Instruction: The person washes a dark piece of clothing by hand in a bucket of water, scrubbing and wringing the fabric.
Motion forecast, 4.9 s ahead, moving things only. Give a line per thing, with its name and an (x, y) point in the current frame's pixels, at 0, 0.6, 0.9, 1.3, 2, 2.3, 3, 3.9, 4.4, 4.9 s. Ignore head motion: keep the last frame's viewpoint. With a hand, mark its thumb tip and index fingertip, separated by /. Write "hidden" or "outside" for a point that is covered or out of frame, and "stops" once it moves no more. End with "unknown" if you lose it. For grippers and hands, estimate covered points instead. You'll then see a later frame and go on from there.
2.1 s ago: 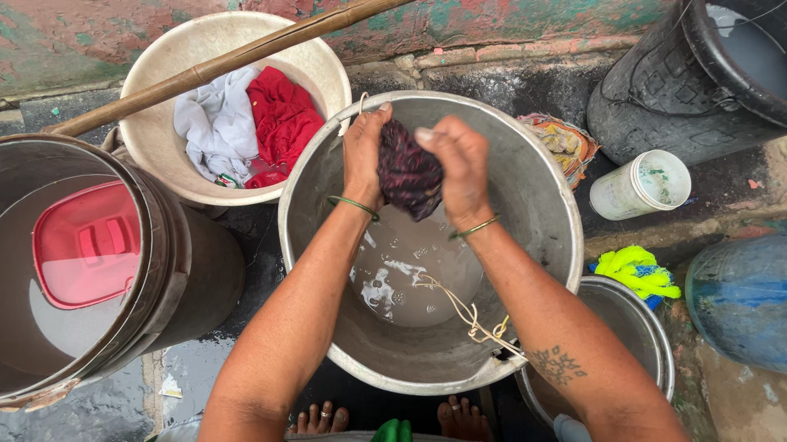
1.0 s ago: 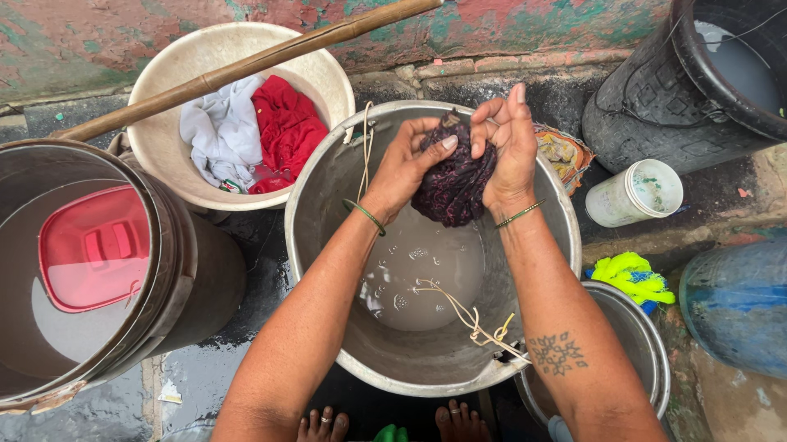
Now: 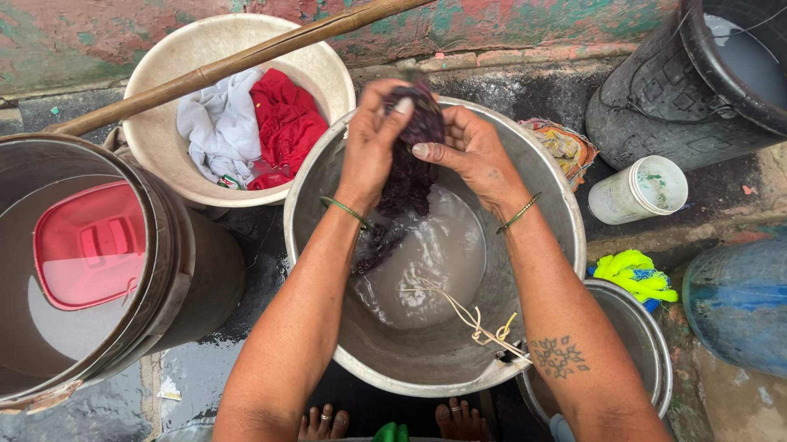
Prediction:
dark purple patterned garment: (409, 166) (461, 151) (446, 149) (440, 148) (424, 156) (404, 163) (451, 147) (424, 153) (435, 152) (420, 167)
left hand: (408, 106)/(407, 92) (453, 179)/(434, 146) (406, 113)/(400, 105) (380, 92)/(379, 105) (356, 88)/(360, 100) (351, 91)/(356, 104) (440, 176)/(417, 136) (365, 105)/(385, 89) (408, 119)/(394, 121) (386, 100)/(370, 115)
right hand: (418, 154)/(426, 123) (500, 107)/(496, 99) (491, 112)/(494, 103) (506, 92)/(503, 107) (519, 83)/(507, 115) (414, 174)/(446, 141) (507, 98)/(502, 91) (499, 100)/(494, 100) (500, 93)/(482, 111) (457, 115)/(480, 105)

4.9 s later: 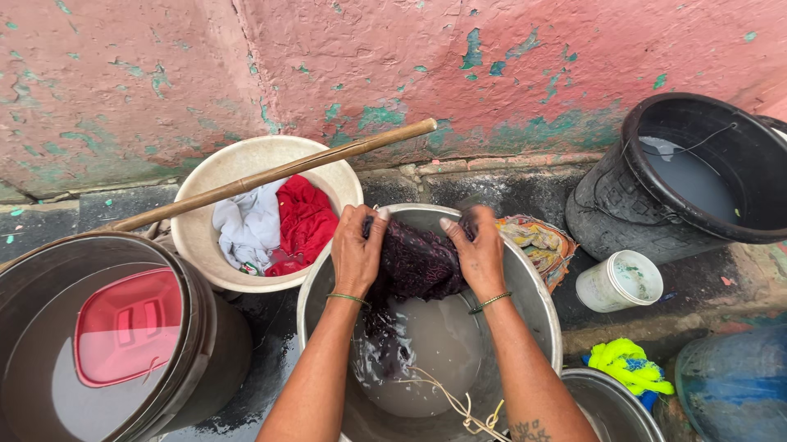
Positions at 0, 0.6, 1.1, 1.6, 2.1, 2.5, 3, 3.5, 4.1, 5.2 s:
dark purple patterned garment: (416, 264) (394, 268) (401, 286) (424, 286) (427, 270) (395, 253) (394, 256) (429, 275) (417, 280) (441, 288)
left hand: (387, 213)/(375, 222) (384, 216)/(362, 219) (401, 225)/(390, 234) (437, 244)/(430, 247) (437, 248)/(420, 234) (376, 211)/(369, 211) (368, 215)/(372, 209) (437, 238)/(425, 243) (412, 214)/(400, 224) (439, 240)/(440, 251)
right hand: (445, 222)/(464, 213) (420, 247)/(419, 232) (408, 244)/(394, 253) (436, 220)/(436, 242) (468, 205)/(453, 221) (418, 244)/(423, 214) (424, 228)/(421, 220) (447, 218)/(447, 246) (432, 223)/(434, 249) (443, 220)/(442, 248)

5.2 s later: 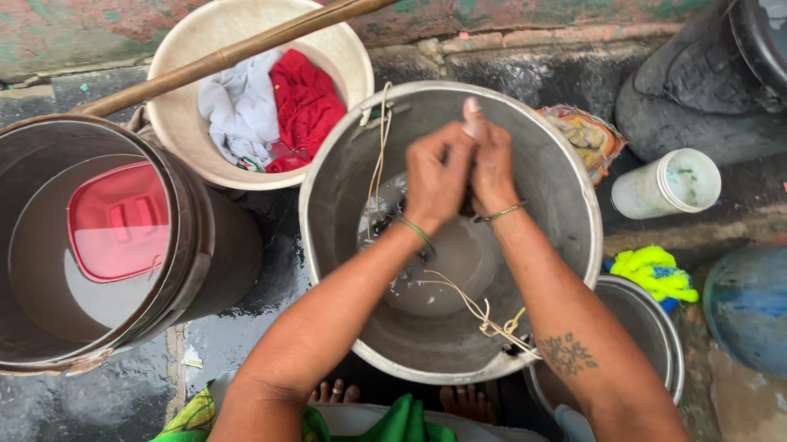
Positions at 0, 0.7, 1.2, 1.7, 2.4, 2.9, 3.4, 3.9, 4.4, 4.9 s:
dark purple patterned garment: (467, 190) (434, 153) (439, 165) (453, 158) (429, 222) (435, 239) (463, 197) (481, 166) (502, 154) (510, 155)
left hand: (472, 128)/(471, 144) (386, 81)/(399, 81) (445, 125)/(438, 100) (453, 111)/(441, 97) (438, 103)/(423, 111) (459, 126)/(441, 141) (440, 165)/(450, 141) (444, 237)/(453, 167) (466, 228)/(461, 172) (456, 157)/(445, 154)
right hand: (476, 106)/(470, 143) (437, 141)/(464, 116) (431, 157)/(453, 110) (469, 127)/(485, 99) (446, 223)/(430, 189) (453, 236)/(436, 222) (502, 182)/(491, 168) (513, 168)/(509, 152) (548, 159)/(561, 117) (580, 157)/(594, 129)

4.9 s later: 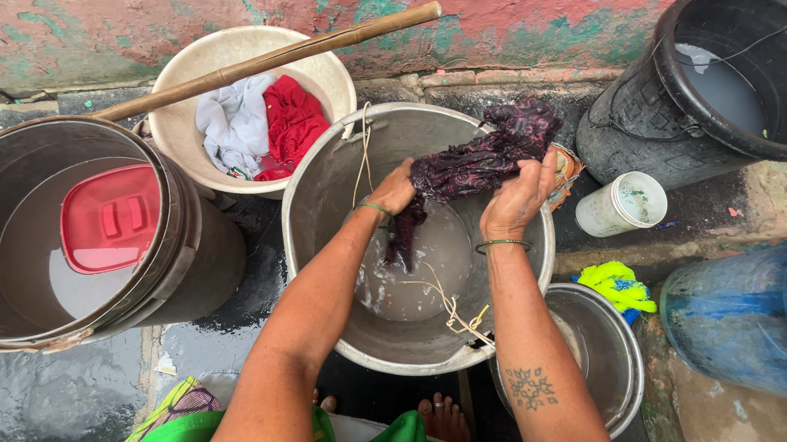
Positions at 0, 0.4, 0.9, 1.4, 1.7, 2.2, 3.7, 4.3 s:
dark purple patterned garment: (473, 166) (461, 163) (453, 172) (463, 178) (456, 178) (442, 174) (429, 170) (437, 183)
left hand: (427, 169)/(418, 168) (416, 157)/(406, 155) (408, 180)/(416, 161) (403, 222)/(418, 193) (440, 212)/(442, 154) (437, 136)/(421, 149) (366, 98)/(387, 113) (412, 143)/(411, 133)
right hand: (529, 164)/(541, 143) (505, 155)/(502, 139) (488, 151)/(491, 144) (493, 148)/(492, 141) (472, 147)/(479, 145) (474, 138)/(475, 142) (503, 141)/(511, 136) (496, 153)/(520, 130)

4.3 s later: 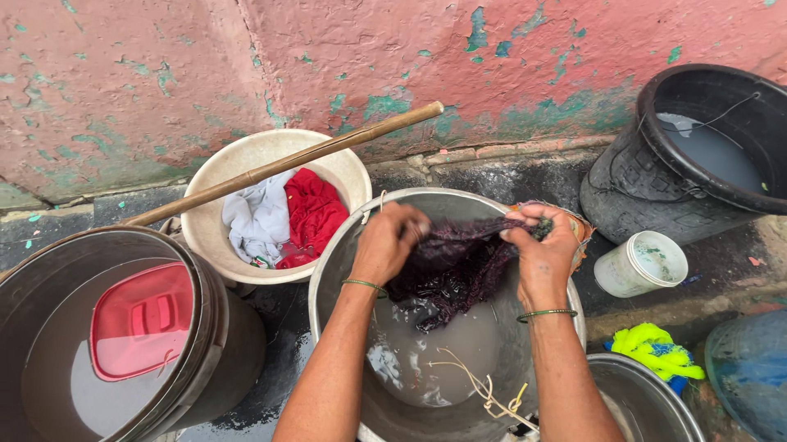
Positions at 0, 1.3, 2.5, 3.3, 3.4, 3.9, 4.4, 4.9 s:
dark purple patterned garment: (453, 264) (396, 254) (466, 257) (427, 261) (427, 263) (441, 257) (451, 248) (468, 246)
left hand: (426, 229)/(424, 220) (356, 184)/(353, 186) (433, 295)/(427, 275) (400, 203)/(399, 197) (406, 207)/(406, 201) (442, 242)/(426, 222) (413, 243)/(424, 223) (461, 271)/(462, 253)
right hand: (505, 232)/(526, 211) (444, 289)/(432, 259) (502, 238)/(534, 201) (456, 282)/(427, 246) (459, 289)/(422, 248) (469, 268)/(463, 223) (486, 249)/(496, 207) (495, 231)/(503, 205)

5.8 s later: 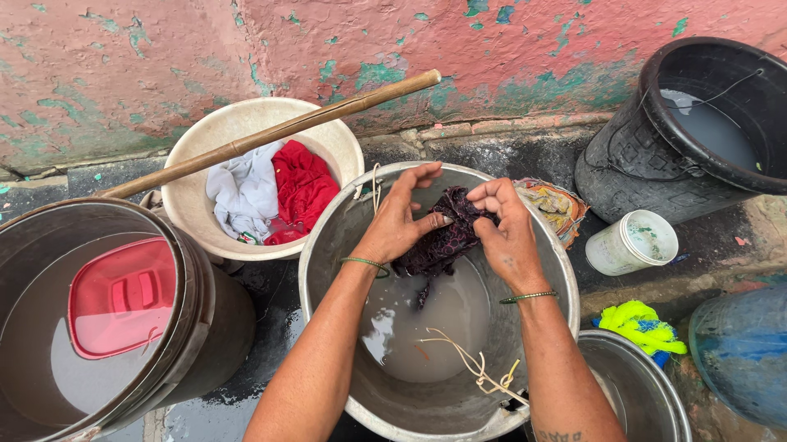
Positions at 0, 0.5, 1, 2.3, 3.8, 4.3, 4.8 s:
dark purple patterned garment: (444, 236) (440, 231) (455, 232) (542, 184) (419, 269) (419, 278) (421, 263)
left hand: (450, 222)/(436, 166) (442, 213)/(435, 195) (445, 204)/(426, 194) (436, 215)/(424, 214) (408, 233)/(412, 222) (413, 241)/(416, 228) (407, 245)/(414, 219)
right hand: (480, 224)/(474, 198) (435, 235)/(463, 179) (482, 196)/(493, 195) (636, 130)/(666, 106) (430, 263)/(424, 249) (424, 314)/(413, 301) (440, 254)/(433, 242)

